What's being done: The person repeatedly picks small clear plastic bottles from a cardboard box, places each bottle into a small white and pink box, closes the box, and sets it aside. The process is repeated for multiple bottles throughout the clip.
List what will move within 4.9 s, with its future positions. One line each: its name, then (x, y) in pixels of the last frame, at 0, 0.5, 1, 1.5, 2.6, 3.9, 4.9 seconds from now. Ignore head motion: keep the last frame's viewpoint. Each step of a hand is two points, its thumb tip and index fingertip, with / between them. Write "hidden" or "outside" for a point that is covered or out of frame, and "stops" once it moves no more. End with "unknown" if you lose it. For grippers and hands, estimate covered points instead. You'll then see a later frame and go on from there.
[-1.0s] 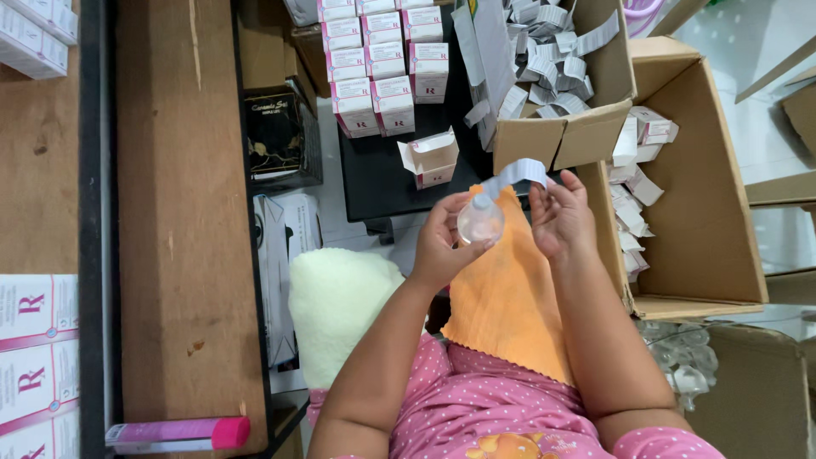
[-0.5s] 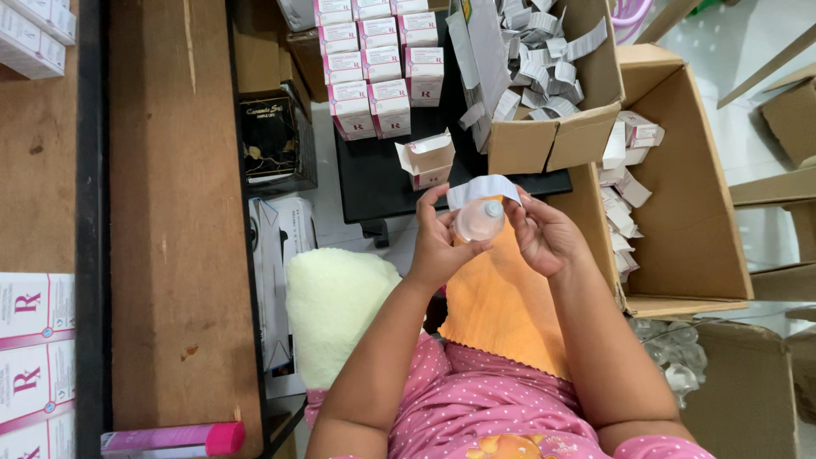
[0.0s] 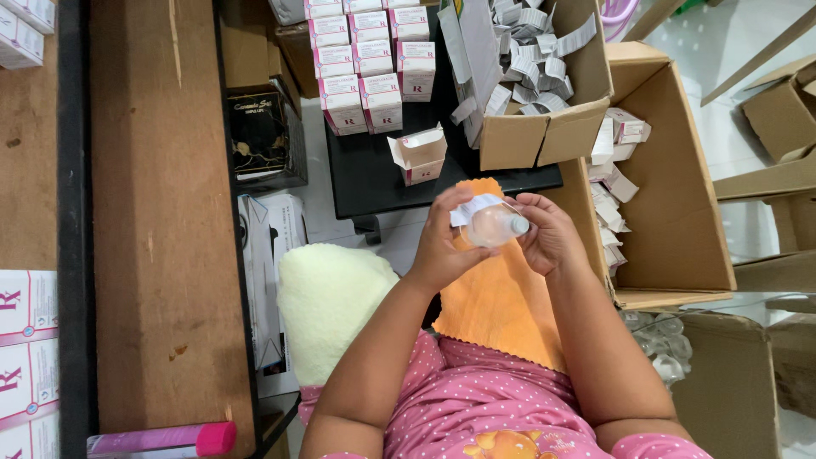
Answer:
small clear plastic bottle: (493, 226) (486, 209) (510, 218) (505, 225) (439, 160) (440, 149) (438, 151)
white folded paper leaflet: (474, 207) (477, 221) (502, 232) hidden hidden hidden hidden
left hand: (494, 254)/(468, 198) (493, 224)/(466, 207) (489, 250)/(492, 228) (492, 246)/(494, 244) (428, 187)/(405, 180) (428, 183)/(416, 174) (438, 198)/(416, 153)
right hand: (524, 208)/(524, 201) (497, 232)/(507, 206) (494, 238)/(509, 210) (502, 253)/(525, 210) (430, 185)/(444, 149) (429, 168)/(455, 143) (425, 168)/(445, 133)

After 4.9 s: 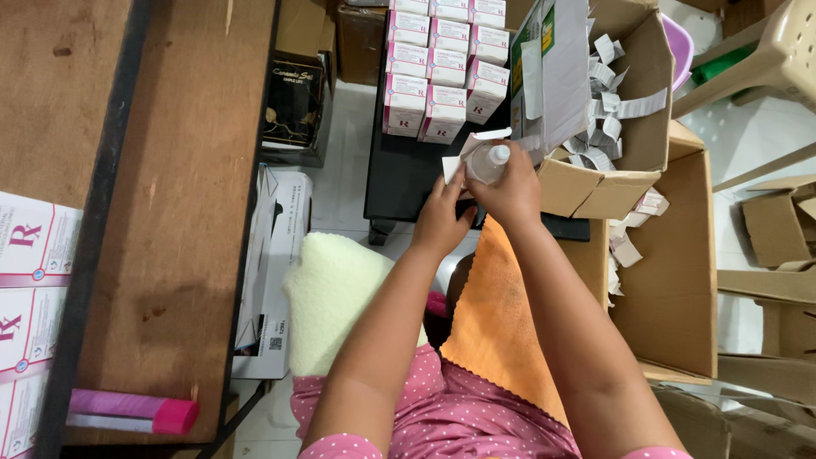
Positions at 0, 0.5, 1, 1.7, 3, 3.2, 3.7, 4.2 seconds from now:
small white and pink box: (467, 163) (472, 162) (474, 170) (476, 171) (467, 168) (466, 167) (474, 143) (480, 111)
left hand: (474, 209)/(463, 161) (475, 210)/(458, 157) (472, 212)/(462, 160) (472, 204)/(456, 174) (461, 204)/(449, 175) (461, 202)/(446, 171) (466, 213)/(453, 169) (469, 219)/(459, 176)
right hand: (469, 178)/(497, 147) (472, 181)/(498, 155) (473, 186)/(490, 157) (491, 169)/(506, 157) (488, 176)/(486, 164) (484, 178)/(484, 165) (477, 158)/(483, 152) (487, 126)/(487, 116)

